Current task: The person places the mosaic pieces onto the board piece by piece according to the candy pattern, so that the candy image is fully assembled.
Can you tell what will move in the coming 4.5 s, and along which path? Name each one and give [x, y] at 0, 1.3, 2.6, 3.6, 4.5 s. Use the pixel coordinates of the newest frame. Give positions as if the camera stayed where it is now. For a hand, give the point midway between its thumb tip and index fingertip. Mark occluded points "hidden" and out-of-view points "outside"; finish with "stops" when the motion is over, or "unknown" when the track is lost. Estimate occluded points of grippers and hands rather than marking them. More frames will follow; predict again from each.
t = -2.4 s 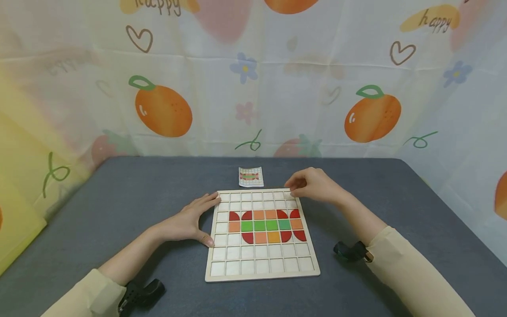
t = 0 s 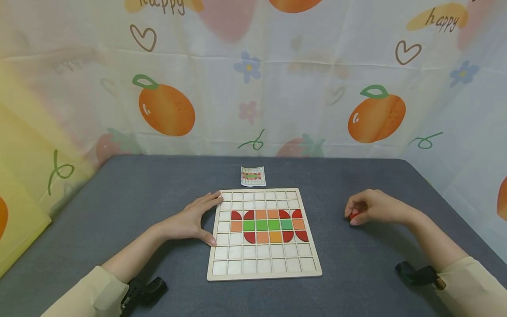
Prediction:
red quarter-circle mosaic piece: [353, 216] [285, 215] [234, 226] [235, 238] [235, 238]
right hand: [343, 220] [278, 214] [231, 222] [232, 236] [244, 211]

